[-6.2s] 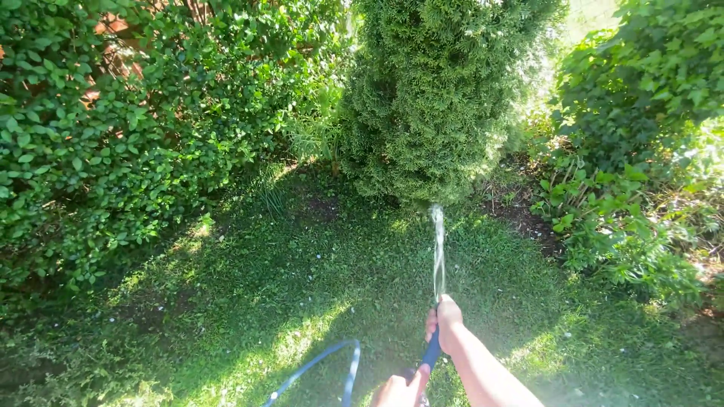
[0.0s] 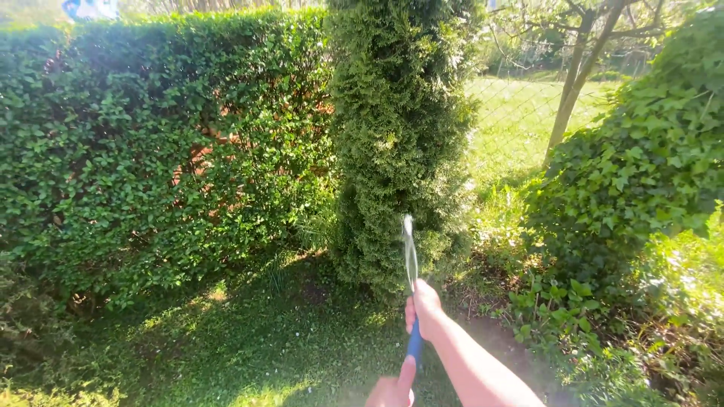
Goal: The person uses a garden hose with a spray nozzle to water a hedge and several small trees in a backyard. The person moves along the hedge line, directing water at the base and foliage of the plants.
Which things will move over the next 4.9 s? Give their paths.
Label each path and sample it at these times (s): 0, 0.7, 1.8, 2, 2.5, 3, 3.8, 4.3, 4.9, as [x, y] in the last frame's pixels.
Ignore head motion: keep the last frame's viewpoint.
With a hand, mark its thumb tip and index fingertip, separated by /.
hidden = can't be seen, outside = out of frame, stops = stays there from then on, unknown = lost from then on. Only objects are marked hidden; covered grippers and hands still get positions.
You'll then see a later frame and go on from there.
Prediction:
blue garden hose: [415, 343] [431, 171] [419, 122] [428, 137] [438, 191] [439, 240] [453, 299] [459, 303] [460, 268]
right hand: [420, 281]/[411, 301] [422, 108]/[419, 130] [407, 69]/[408, 82] [414, 90]/[414, 102] [421, 150]/[423, 160] [417, 201]/[420, 211] [429, 261]/[433, 272] [436, 262]/[439, 274] [445, 226]/[447, 234]

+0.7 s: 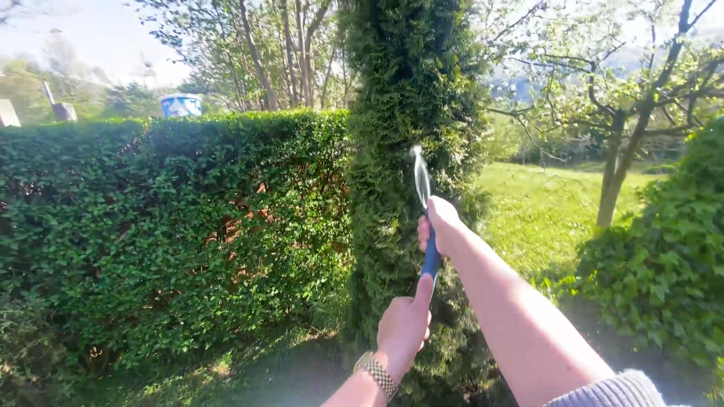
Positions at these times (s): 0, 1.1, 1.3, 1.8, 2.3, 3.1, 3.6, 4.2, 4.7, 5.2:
blue garden hose: [431, 260] [424, 214] [434, 228] [447, 280] [449, 334] outside outside [471, 369] [476, 390] outside
left hand: [427, 273]/[428, 324] [428, 222]/[422, 266] [438, 237]/[433, 282] [453, 289]/[454, 338] [454, 341]/[464, 393] outside outside [475, 380]/outside [478, 402]/outside outside
right hand: [430, 201]/[424, 221] [418, 167]/[417, 178] [425, 184]/[423, 195] [434, 238]/[434, 248] [431, 289]/[432, 299] [444, 358]/[446, 370] [451, 359]/[452, 374] [459, 318]/[460, 327] [471, 332]/[467, 345] [467, 388]/[463, 405]

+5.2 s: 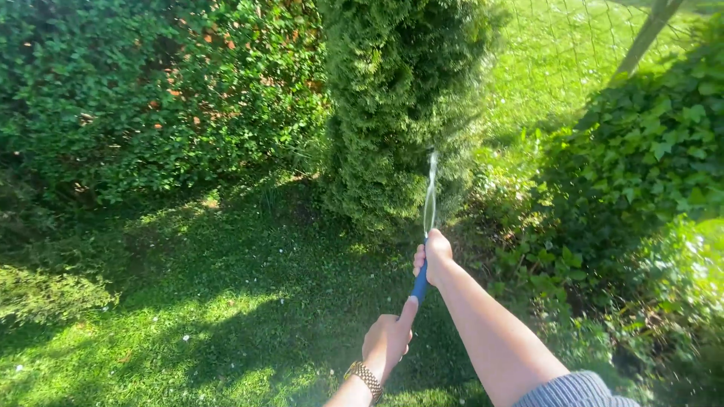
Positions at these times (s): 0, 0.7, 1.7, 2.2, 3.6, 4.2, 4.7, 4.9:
blue garden hose: [420, 286] [409, 341] [393, 329] [403, 319] [382, 322] [380, 321] [411, 332] [422, 333]
left hand: [412, 295]/[408, 342] [402, 353]/[399, 406] [388, 341]/[388, 390] [397, 331]/[395, 375] [377, 335]/[377, 381] [377, 335]/[378, 379] [405, 344]/[402, 390] [417, 347]/[408, 388]
right hand: [432, 233]/[424, 246] [422, 282]/[413, 300] [395, 273]/[390, 289] [410, 262]/[403, 277] [386, 261]/[379, 280] [385, 261]/[376, 278] [419, 275]/[412, 288] [434, 275]/[425, 290]

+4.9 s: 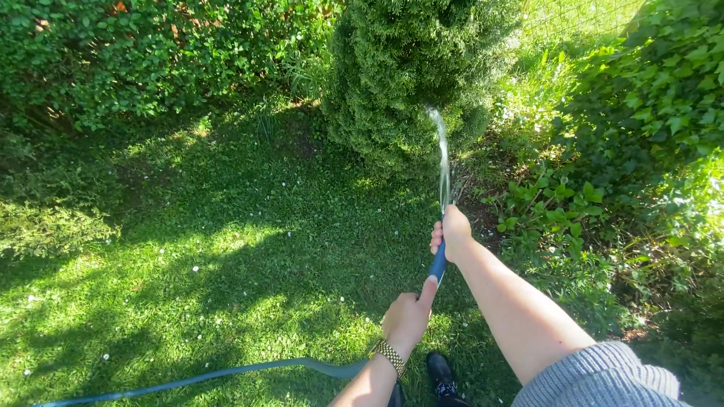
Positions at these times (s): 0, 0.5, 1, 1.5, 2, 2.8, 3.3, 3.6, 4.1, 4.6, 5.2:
blue garden hose: [438, 266] [427, 265] [412, 273] [425, 290] [443, 319] [469, 365] [483, 391] [487, 403] [467, 382] [442, 358] [451, 356]
left hand: [434, 278]/[424, 316] [423, 278]/[416, 317] [409, 285]/[404, 326] [421, 301]/[415, 344] [439, 328]/[429, 367] [473, 374]/[443, 405] [485, 401]/outside outside [467, 389]/outside [443, 367]/outside [450, 362]/[432, 403]
right hand: [450, 208]/[440, 224] [436, 209]/[428, 224] [418, 218]/[411, 231] [436, 235]/[428, 248] [459, 267]/[450, 279] [490, 317]/[479, 328] [509, 344]/[497, 357] [514, 356]/[502, 365] [490, 329]/[478, 340] [460, 301]/[449, 314] [475, 301]/[459, 314]

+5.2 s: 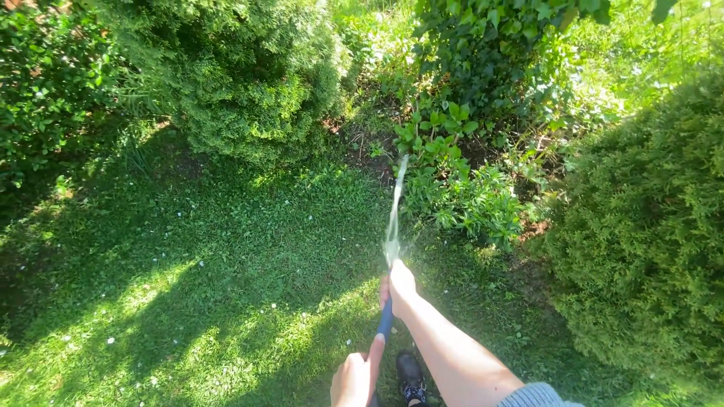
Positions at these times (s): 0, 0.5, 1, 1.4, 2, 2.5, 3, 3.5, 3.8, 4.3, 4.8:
blue garden hose: [386, 322] [367, 306] [370, 304] [386, 305] [384, 310] [373, 306] [398, 309] [396, 308] [378, 297] [370, 295] [388, 306]
left hand: [379, 332]/[376, 376] [364, 316]/[365, 358] [369, 314]/[372, 355] [382, 315]/[377, 356] [379, 319]/[379, 363] [370, 318]/[374, 359] [392, 320]/[388, 363] [390, 319]/[386, 361] [374, 311]/[375, 351] [368, 309]/[367, 346] [383, 316]/[380, 358]
right hand: [398, 259]/[386, 278] [370, 244]/[364, 260] [375, 243]/[367, 260] [394, 246]/[386, 264] [391, 249]/[382, 267] [375, 246]/[368, 264] [407, 252]/[400, 268] [404, 250]/[396, 267] [382, 236]/[375, 256] [371, 234]/[366, 252] [396, 247]/[389, 264]

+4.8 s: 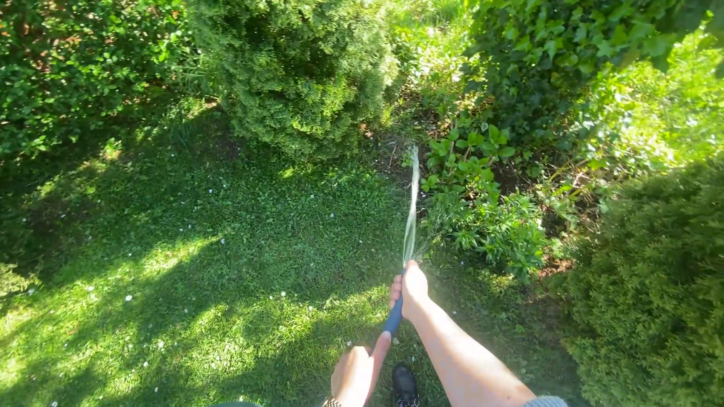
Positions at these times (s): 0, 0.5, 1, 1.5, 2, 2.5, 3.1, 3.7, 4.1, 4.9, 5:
blue garden hose: [393, 320] [406, 339] [413, 361] [400, 372] [378, 363] [370, 365] [405, 395] [421, 401] [409, 388] [408, 382] [412, 387]
left hand: [387, 329]/[376, 371] [400, 347]/[383, 387] [406, 370]/outside [390, 382]/outside [366, 373]/outside [360, 377]/outside [396, 403]/outside outside [400, 397]/outside stops
right hand: [410, 262]/[400, 278] [431, 282]/[419, 297] [447, 307]/[430, 320] [432, 314]/[417, 328] [410, 299]/[393, 315] [399, 298]/[383, 317] [441, 333]/[425, 350] [461, 341]/[441, 356] [443, 326]/[427, 343] [441, 320]/[425, 337] [445, 327]/[431, 343]

